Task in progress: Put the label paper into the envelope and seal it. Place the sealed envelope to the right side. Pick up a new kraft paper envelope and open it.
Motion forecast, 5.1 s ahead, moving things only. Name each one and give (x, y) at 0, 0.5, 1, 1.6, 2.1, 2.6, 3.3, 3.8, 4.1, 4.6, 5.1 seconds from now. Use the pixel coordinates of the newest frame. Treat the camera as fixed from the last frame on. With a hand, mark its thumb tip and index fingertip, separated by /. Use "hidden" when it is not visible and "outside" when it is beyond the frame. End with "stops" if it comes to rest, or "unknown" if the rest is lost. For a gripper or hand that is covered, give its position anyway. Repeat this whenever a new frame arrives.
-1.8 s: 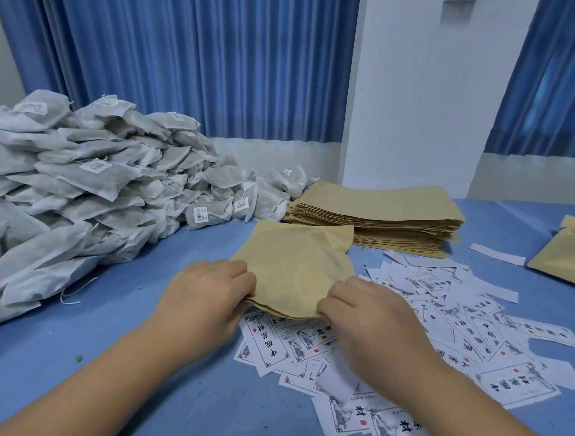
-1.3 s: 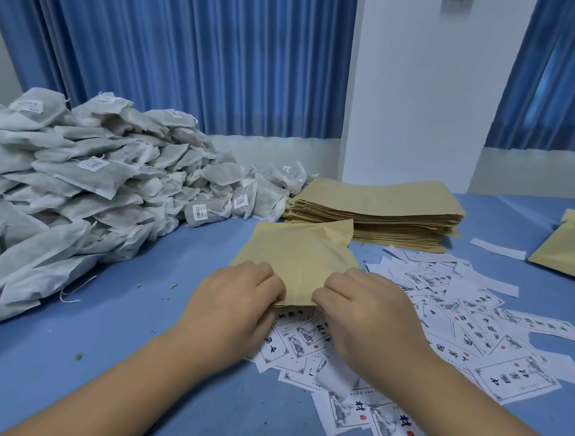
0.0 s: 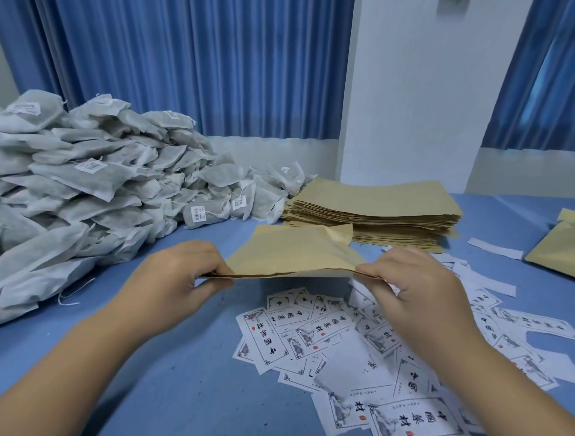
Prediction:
filled kraft paper envelope: (295, 253) (312, 241) (388, 229) (523, 228) outside outside outside hidden hidden hidden hidden
kraft paper envelope: (377, 198) (377, 198) (377, 198) (377, 198) (377, 198) (377, 198) (377, 198) (377, 198) (377, 198) (361, 180) (356, 206)
left hand: (233, 282)/(230, 284) (246, 275)/(254, 254) (309, 251)/(362, 230) (487, 264)/(524, 257) outside outside (425, 226)/(445, 219) (287, 252)/(297, 251) (284, 252)/(296, 251) (305, 234)/(311, 239) (300, 258)/(312, 248)
right hand: (360, 278)/(356, 275) (390, 240)/(397, 219) (446, 218)/(396, 218) outside/(542, 247) outside outside (532, 230)/(524, 234) (393, 227)/(386, 210) (418, 224)/(403, 198) (407, 227)/(395, 216) (314, 279)/(299, 254)

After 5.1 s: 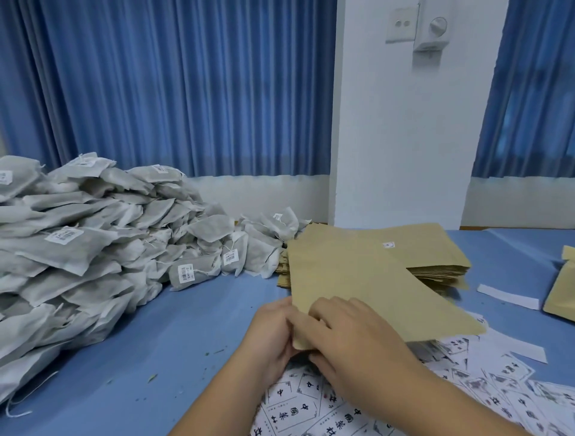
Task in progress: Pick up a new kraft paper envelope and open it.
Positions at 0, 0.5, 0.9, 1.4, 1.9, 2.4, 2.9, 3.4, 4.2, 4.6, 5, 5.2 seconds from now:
kraft paper envelope: (364, 283) (378, 271) (356, 268) (358, 265) (354, 260) (337, 264) (330, 262) (326, 263) (312, 264) (325, 267) (331, 269) (326, 270)
left hand: (300, 329)/(313, 318) (295, 277)/(321, 283) (301, 290)/(315, 290) (296, 281)/(311, 282) (314, 297)/(319, 286) (303, 308)/(320, 300) (303, 297)/(319, 290) (306, 308)/(316, 285) (284, 304)/(299, 295) (290, 312)/(294, 299) (287, 304)/(289, 291) (263, 297)/(264, 300)
right hand: (319, 362)/(300, 331) (327, 292)/(319, 287) (289, 308)/(287, 293) (295, 291)/(296, 291) (311, 288)/(310, 295) (282, 318)/(294, 292) (297, 292)/(303, 296) (304, 285)/(313, 291) (294, 296)/(286, 290) (326, 255)/(313, 251) (305, 283)/(306, 289) (276, 305)/(274, 308)

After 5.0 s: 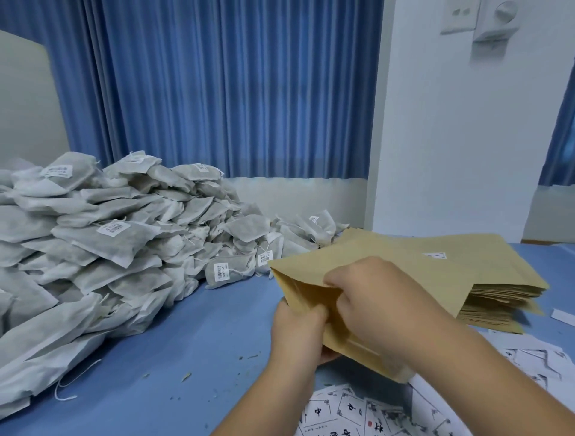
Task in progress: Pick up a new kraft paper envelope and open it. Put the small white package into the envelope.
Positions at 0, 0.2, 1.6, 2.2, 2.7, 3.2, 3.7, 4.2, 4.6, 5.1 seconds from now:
kraft paper envelope: (377, 279) (370, 280) (341, 268) (345, 268) (350, 269) (359, 275) (377, 276) (381, 277) (384, 274) (394, 283)
bunch of white sachets: (61, 173) (61, 173) (52, 166) (60, 179) (118, 209) (247, 282) (262, 246) (318, 307) (319, 310) (303, 288)
left hand: (328, 314)/(330, 300) (301, 303)/(303, 307) (112, 207)/(108, 182) (96, 214)/(93, 201) (145, 249)/(154, 225) (249, 295)/(244, 296) (264, 267)/(267, 238) (295, 336)/(315, 302) (303, 323)/(320, 288) (291, 292)/(303, 271)
right hand: (352, 293)/(352, 300) (318, 314)/(318, 318) (310, 272)/(299, 262) (319, 277)/(303, 269) (330, 266)/(298, 257) (343, 262)/(308, 249) (343, 266)/(312, 253) (350, 264)/(327, 261) (350, 273)/(333, 273) (343, 279)/(347, 288)

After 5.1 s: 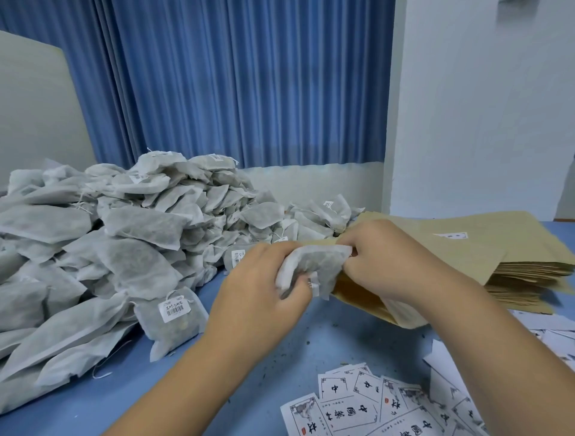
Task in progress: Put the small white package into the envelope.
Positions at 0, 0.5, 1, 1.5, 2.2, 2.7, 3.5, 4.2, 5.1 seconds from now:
kraft paper envelope: (409, 263) (406, 259) (386, 267) (363, 268) (337, 264) (345, 258) (360, 254) (352, 260) (363, 263)
bunch of white sachets: (313, 268) (301, 255) (332, 284) (329, 289) (320, 271) (338, 274) (349, 273) (345, 280) (350, 282)
white sachet with barcode tag: (171, 321) (171, 321) (171, 321) (171, 321) (171, 321) (171, 321) hidden hidden (276, 333)
small white sachet: (253, 285) (253, 285) (253, 285) (253, 285) (253, 285) (253, 285) (215, 294) (237, 308) (198, 324)
left hand: (303, 275)/(315, 254) (299, 261)/(300, 242) (320, 292)/(326, 267) (324, 308)/(328, 271) (317, 300)/(330, 292) (264, 297)/(261, 275) (207, 303)/(195, 287) (231, 318)/(216, 312) (254, 339)/(275, 303)
right hand: (356, 261)/(361, 270) (347, 250)/(325, 253) (356, 247)/(338, 255) (339, 248)/(321, 253) (320, 251)/(311, 260) (340, 239)/(328, 251) (351, 236)/(329, 243) (342, 260)/(330, 267) (343, 254)/(324, 263)

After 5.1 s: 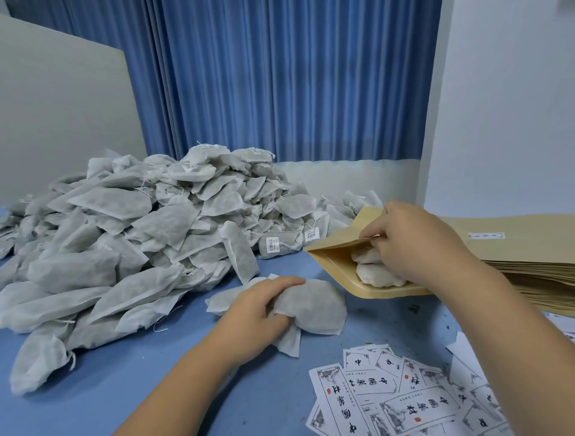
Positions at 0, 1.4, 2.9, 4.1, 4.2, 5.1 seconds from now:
kraft paper envelope: (391, 252) (424, 244) (433, 251) (453, 252) (455, 250) (447, 250)
white sachet with barcode tag: (307, 307) (392, 280) hidden (405, 265) (404, 265) hidden
small white sachet: (232, 299) (232, 299) (232, 299) (273, 291) (283, 288) (424, 268)
left hand: (287, 312)/(307, 282) (382, 268)/(394, 247) (401, 263)/(398, 257) (265, 308)/(263, 294) (282, 304)/(276, 295) (399, 270)/(405, 253)
right hand: (373, 243)/(354, 249) (394, 234)/(369, 241) (421, 223)/(401, 218) (412, 233)/(391, 227) (410, 235)/(391, 228) (417, 220)/(393, 217)

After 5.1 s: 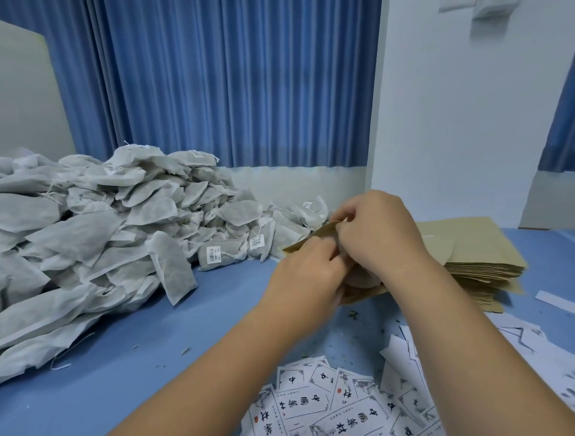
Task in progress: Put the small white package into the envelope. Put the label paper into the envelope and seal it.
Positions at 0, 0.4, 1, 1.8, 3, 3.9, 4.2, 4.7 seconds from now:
kraft paper envelope: (377, 256) (372, 253) (361, 253) (367, 230) (364, 236) (365, 234) (365, 231) (387, 246)
small white sachet: (358, 274) (349, 263) (337, 262) (379, 264) (374, 272) hidden hidden hidden
left hand: (334, 278)/(340, 260) (347, 246)/(338, 230) (317, 236)/(340, 227) (342, 238)/(356, 220) (358, 254)/(384, 249) (367, 253)/(390, 257) (363, 245)/(385, 234) (363, 245)/(389, 244)
right hand: (349, 226)/(326, 224) (361, 215)/(341, 209) (346, 216)/(333, 208) (378, 318)/(358, 259) (402, 293)/(369, 266) (389, 300)/(376, 290) (381, 277)/(369, 269) (373, 263)/(373, 283)

